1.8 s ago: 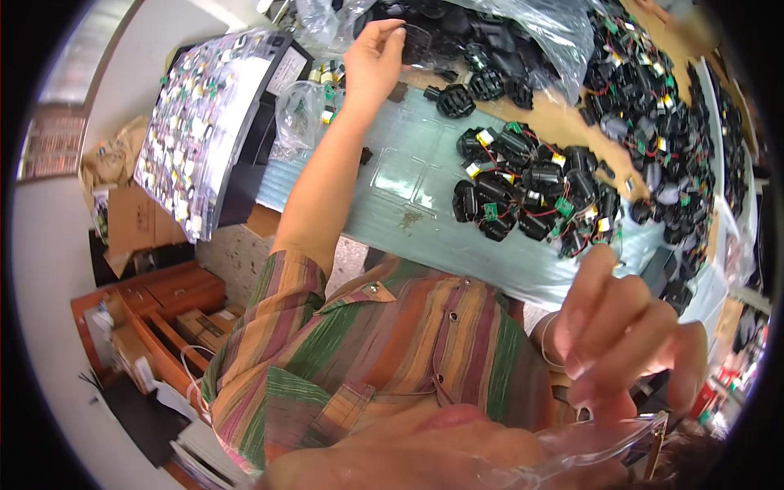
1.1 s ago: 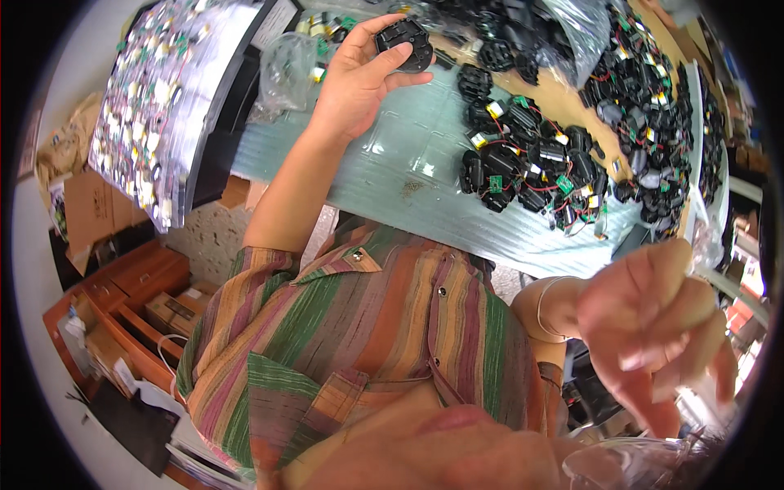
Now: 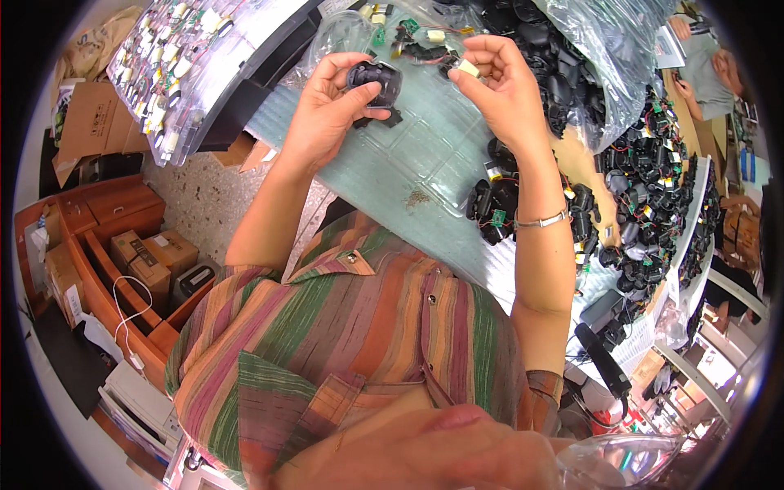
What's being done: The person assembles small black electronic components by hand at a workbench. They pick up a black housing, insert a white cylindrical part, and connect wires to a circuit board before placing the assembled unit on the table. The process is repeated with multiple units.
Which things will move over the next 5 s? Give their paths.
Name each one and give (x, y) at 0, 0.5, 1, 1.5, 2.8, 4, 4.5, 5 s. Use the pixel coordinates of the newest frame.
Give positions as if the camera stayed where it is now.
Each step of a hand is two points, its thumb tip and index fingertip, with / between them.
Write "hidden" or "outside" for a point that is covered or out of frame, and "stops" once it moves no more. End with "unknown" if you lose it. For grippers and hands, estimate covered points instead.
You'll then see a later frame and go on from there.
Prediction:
black round plastic housing: (375, 83) (453, 75) (475, 100) (474, 103) (420, 61) (480, 95) (474, 108) (487, 115)
white motor with wired circuit board: (467, 71) (517, 111) (488, 117) (481, 111) (426, 64) (487, 100) (482, 110) hidden
left hand: (373, 83)/(375, 59) (451, 78)/(456, 41) (476, 110)/(487, 81) (482, 121)/(492, 86) (419, 56)/(423, 34) (465, 96)/(484, 66) (470, 100)/(489, 83) (479, 118)/(498, 98)
right hand: (454, 72)/(462, 46) (501, 118)/(533, 97) (481, 131)/(500, 112) (477, 132)/(495, 116) (464, 93)/(468, 74) (489, 129)/(515, 103) (477, 137)/(509, 117) (479, 137)/(505, 123)

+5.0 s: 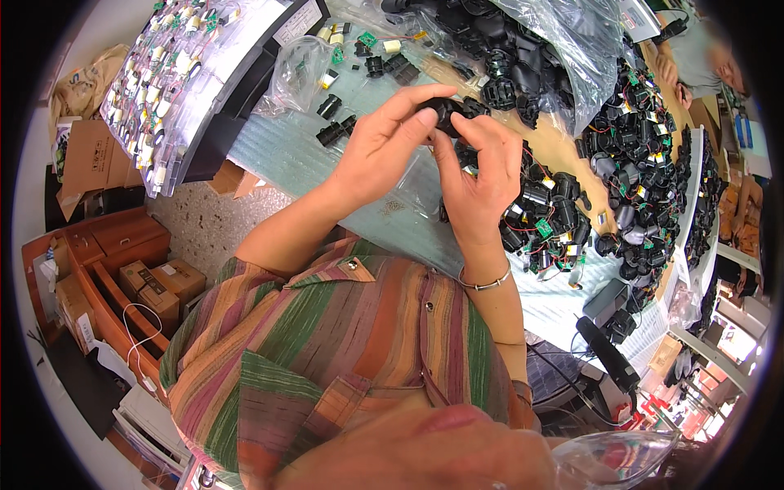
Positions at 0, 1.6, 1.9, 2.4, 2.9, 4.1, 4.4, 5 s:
black round plastic housing: (439, 114) (505, 181) (502, 180) hidden hidden hidden hidden hidden
black round plastic housing: (499, 93) (499, 93) (505, 92) (386, 70) (316, 99) (384, 96) (381, 91) (435, 80)
white motor with wired circuit board: (392, 45) (392, 45) (392, 45) hidden hidden (451, 42) (414, 59) (432, 84)
left hand: (429, 119)/(448, 95) (454, 95)/(455, 72) (498, 101)/(487, 78) (382, 59)/(390, 46) (312, 89)/(323, 72) (378, 89)/(383, 66) (374, 84)/(377, 58) (398, 85)/(407, 42)
right hand: (436, 137)/(456, 119) (502, 185)/(519, 169) (503, 186)/(518, 167) (461, 103)/(463, 82) (392, 52)/(390, 43) (438, 57)/(456, 39) (431, 55)/(440, 35) (432, 99)/(446, 78)

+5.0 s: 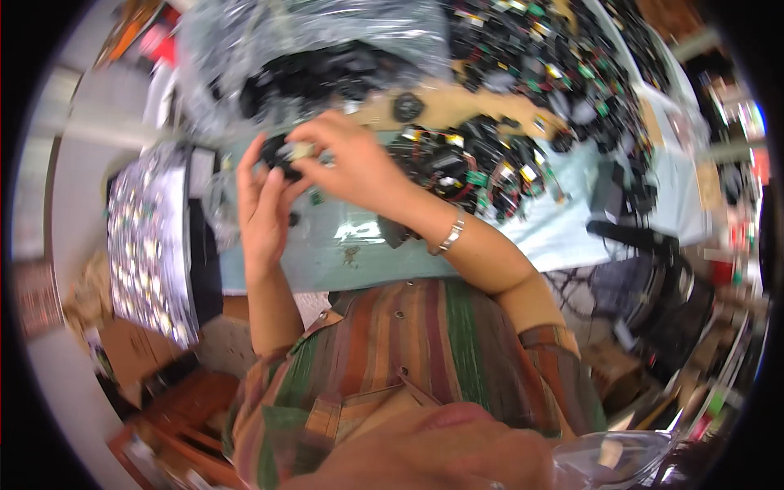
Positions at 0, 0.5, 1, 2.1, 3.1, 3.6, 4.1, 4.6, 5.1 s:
black round plastic housing: (281, 156) (299, 142) (286, 140) (283, 142) (296, 144) (311, 150) (288, 151) (251, 160) (315, 221)
white motor with wired circuit board: (300, 151) (310, 141) (302, 145) (301, 140) (310, 148) (315, 152) (298, 152) (259, 159) (319, 221)
left hand: (277, 171)/(265, 136) (300, 154)/(291, 117) (283, 154)/(264, 130) (262, 153)/(247, 124) (280, 163)/(266, 134) (302, 163)/(297, 131) (299, 151)/(281, 124) (267, 158)/(242, 139) (328, 231)/(326, 203)
right hand: (303, 163)/(299, 141) (321, 154)/(320, 127) (304, 156)/(307, 141) (312, 158)/(314, 142) (320, 169)/(322, 151) (334, 161)/(332, 139) (329, 169)/(331, 107) (351, 168)/(338, 132) (353, 187)/(336, 181)

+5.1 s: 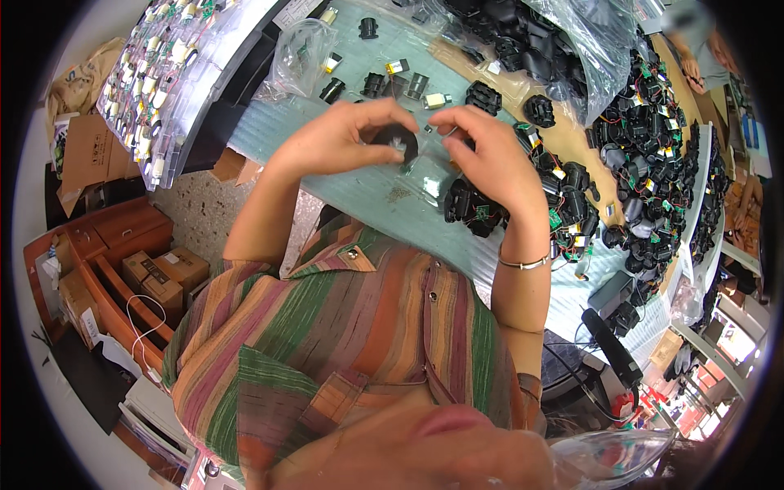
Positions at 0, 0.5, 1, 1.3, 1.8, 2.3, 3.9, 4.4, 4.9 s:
black round plastic housing: (394, 143) (381, 104) (414, 80) (436, 79) (464, 92) (471, 109) (485, 115) (485, 124) (470, 117)
white motor with wired circuit board: (398, 146) (384, 110) (418, 80) (443, 81) (468, 95) (477, 115) (481, 110) hidden hidden
small black curved motor cover: (418, 86) (412, 82) (438, 84) (474, 103) (497, 131) (480, 138) (489, 132) (491, 128) hidden
left hand: (395, 160)/(412, 131) (385, 108)/(390, 76) (406, 89)/(416, 50) (428, 93)/(436, 48) (449, 105)/(462, 58) (460, 117)/(476, 81) (465, 114)/(484, 88) (475, 133)/(490, 99) (468, 128)/(475, 84)
right hand: (453, 139)/(441, 120) (413, 89)/(407, 65) (445, 105)/(451, 68) (463, 115)/(478, 93) (505, 122)/(512, 112) (494, 133)/(505, 123) (483, 147)/(505, 128) (480, 145)/(501, 130) (467, 138)/(502, 106)

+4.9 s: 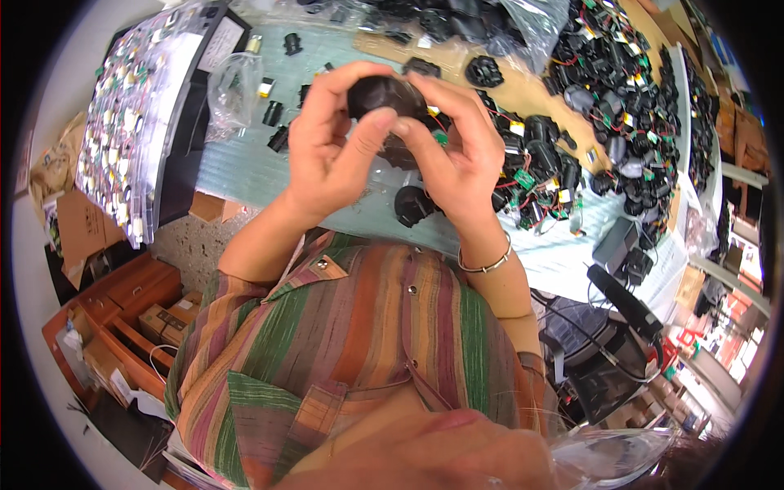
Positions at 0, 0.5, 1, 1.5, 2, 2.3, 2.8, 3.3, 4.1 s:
black round plastic housing: (386, 102) (486, 89) (459, 134) hidden hidden hidden hidden hidden hidden
black round plastic housing: (421, 69) (421, 69) (422, 72) (236, 57) (262, 96) (306, 76) (365, 75) (369, 80) (358, 86)
left hand: (386, 113)/(380, 67) (368, 39)/outside (416, 79)/(405, 56) (213, 47)/(218, 26) (270, 96)/(259, 62) (319, 85)/(301, 47) (359, 95)/(360, 46) (360, 98)/(363, 56) (366, 97)/(359, 61)
right hand: (393, 123)/(416, 80) (483, 110)/(496, 73) (459, 152)/(464, 113) (398, 120)/(393, 92) (381, 88)/(374, 80) (379, 105)/(367, 75) (384, 100)/(391, 59) (385, 104)/(393, 78) (376, 111)/(382, 88)

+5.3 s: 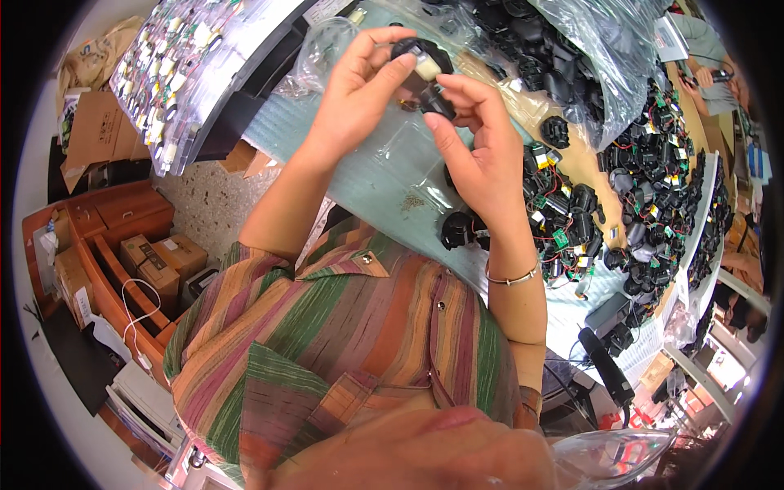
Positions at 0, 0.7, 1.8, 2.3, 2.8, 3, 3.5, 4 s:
black round plastic housing: (420, 61) (473, 91) (465, 109) (528, 126) (478, 172) (493, 160) (514, 181) (571, 201)
white motor with wired circuit board: (425, 66) (483, 89) hidden hidden hidden hidden hidden hidden
white motor with wired circuit board: (356, 16) (356, 16) (356, 16) (356, 16) (356, 16) (360, 18) (395, 83) (467, 99)
small black curved motor cover: (436, 102) (476, 100) (477, 113) hidden hidden hidden hidden hidden
left hand: (408, 60)/(414, 36) (447, 82)/(466, 60) (461, 119)/(467, 81) (402, 81)/(410, 56) (351, 61)/(357, 46) (372, 53)/(376, 38) outside (457, 24)/(462, 2)
right hand: (431, 118)/(441, 82) (471, 119)/(496, 96) (462, 131)/(492, 97) (523, 141)/(540, 112) (474, 178)/(480, 148) (489, 169)/(498, 144) (516, 188)/(526, 165) (576, 207)/(589, 187)

